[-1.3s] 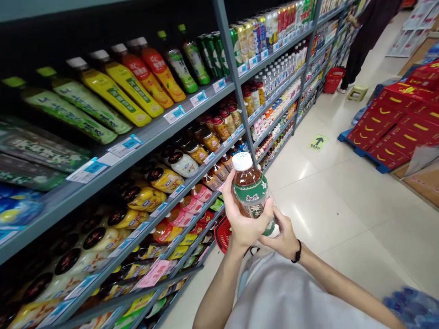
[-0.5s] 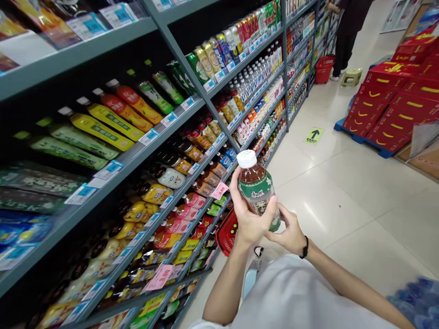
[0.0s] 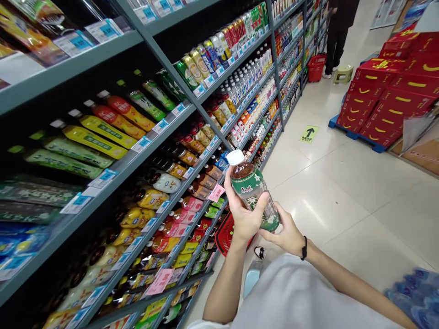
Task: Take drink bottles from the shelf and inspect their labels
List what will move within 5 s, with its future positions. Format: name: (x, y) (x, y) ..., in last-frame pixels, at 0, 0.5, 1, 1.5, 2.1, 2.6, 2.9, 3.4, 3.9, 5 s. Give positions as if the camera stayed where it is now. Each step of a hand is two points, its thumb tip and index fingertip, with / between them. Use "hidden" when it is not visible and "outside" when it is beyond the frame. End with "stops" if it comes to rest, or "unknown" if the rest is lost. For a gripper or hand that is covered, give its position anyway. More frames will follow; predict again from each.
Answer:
green-label tea bottle with white cap: (252, 191) (254, 197) (264, 199) (266, 196) (258, 194) (256, 195) (256, 195) (253, 196) (253, 197) (255, 205)
left hand: (269, 193)/(228, 166) (269, 197)/(228, 172) (280, 202)/(242, 172) unknown
right hand: (258, 231)/(260, 203) (268, 228)/(259, 207) (274, 224)/(262, 206) (276, 220)/(265, 208) (268, 235)/(265, 206) (269, 226)/(272, 200) (267, 226)/(270, 201) (266, 228)/(270, 204) (267, 235)/(268, 210) (274, 241)/(262, 219)

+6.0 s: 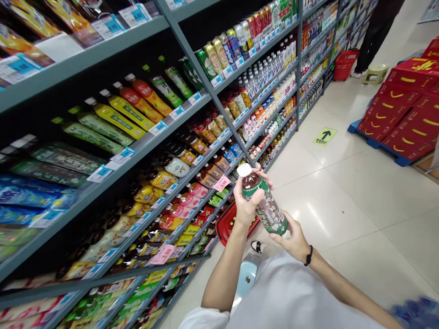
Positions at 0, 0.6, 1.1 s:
green-label tea bottle with white cap: (263, 201) (259, 204) (260, 210)
left hand: (265, 192)/(257, 173) (262, 201)/(254, 175) (249, 213)/(258, 180)
right hand: (268, 234)/(271, 211) (270, 241)/(268, 219) (281, 247)/(269, 229)

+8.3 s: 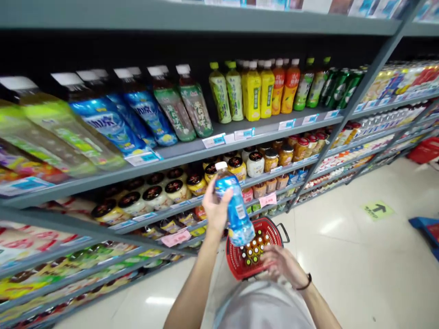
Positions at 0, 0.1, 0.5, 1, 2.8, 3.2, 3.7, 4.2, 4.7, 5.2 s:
blue-label iced tea bottle with white cap: (233, 205) (243, 214) (260, 226) (261, 232) (258, 237) (260, 240) (260, 240) (261, 240) (260, 240) (258, 244)
left hand: (237, 195)/(224, 181) (242, 199)/(229, 184) (260, 223)/(251, 197) (248, 223)/(255, 198) (255, 233)/(264, 213) (257, 234)/(266, 215) (259, 233)/(265, 210) (259, 234)/(265, 213) (258, 236)/(264, 214) (255, 239)/(261, 217)
right hand: (274, 247)/(264, 252) (274, 245)/(260, 245) (271, 264)/(269, 240) (275, 272)/(271, 246) (253, 275)/(269, 249) (254, 278)/(268, 252) (255, 280)/(268, 255) (256, 282)/(268, 256) (256, 284)/(267, 257) (255, 291)/(265, 261)

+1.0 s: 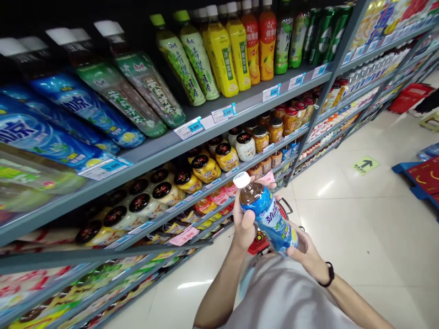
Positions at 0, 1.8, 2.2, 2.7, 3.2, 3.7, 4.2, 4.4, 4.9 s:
blue-label iced tea bottle with white cap: (266, 214) (264, 220) (266, 222) (267, 222) (267, 221) (267, 221) (266, 226) (267, 228) (262, 229)
left hand: (250, 211)/(253, 181) (260, 220)/(265, 195) (263, 220)/(268, 197) (265, 218)/(266, 192) (265, 219)/(267, 195) (264, 221)/(266, 196) (262, 225)/(263, 199) (264, 226)/(266, 198) (255, 225)/(263, 202)
right hand: (287, 248)/(278, 223) (266, 253)/(276, 226) (268, 256)/(276, 229) (269, 258)/(276, 231) (270, 260)/(277, 232) (271, 261)/(276, 234) (271, 267)/(275, 238) (273, 268)/(276, 239) (273, 276)/(274, 241)

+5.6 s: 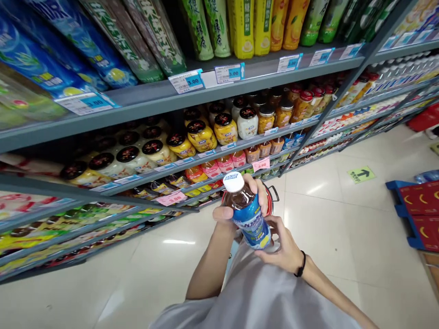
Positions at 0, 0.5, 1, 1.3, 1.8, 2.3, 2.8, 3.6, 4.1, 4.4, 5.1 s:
blue-label iced tea bottle with white cap: (248, 213) (302, 209) (337, 216) (352, 224) (374, 230) (370, 217) (350, 207) (349, 210) (367, 219) (373, 223) (371, 226)
left hand: (232, 213)/(249, 197) (351, 216)/(343, 188) outside outside outside outside outside outside outside outside outside
right hand: (255, 252)/(262, 221) (306, 247)/(317, 222) (353, 264)/(365, 236) (377, 277)/(400, 251) outside/(436, 271) outside/(435, 288) outside/(438, 252) (435, 300)/outside outside/(421, 261) outside/(415, 275) (384, 244)/(375, 258)

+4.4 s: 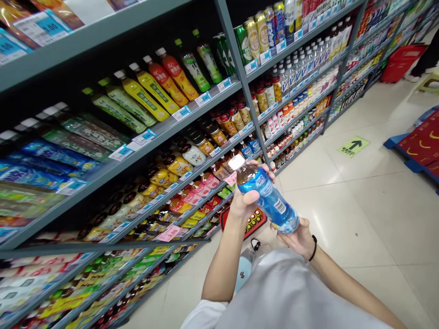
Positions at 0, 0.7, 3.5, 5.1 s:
blue-label iced tea bottle with white cap: (265, 196) (279, 199) (231, 227) (231, 227)
left hand: (258, 193)/(258, 166) (302, 205)/(290, 177) unknown
right hand: (298, 215)/(278, 226) (290, 209)/(277, 224) unknown

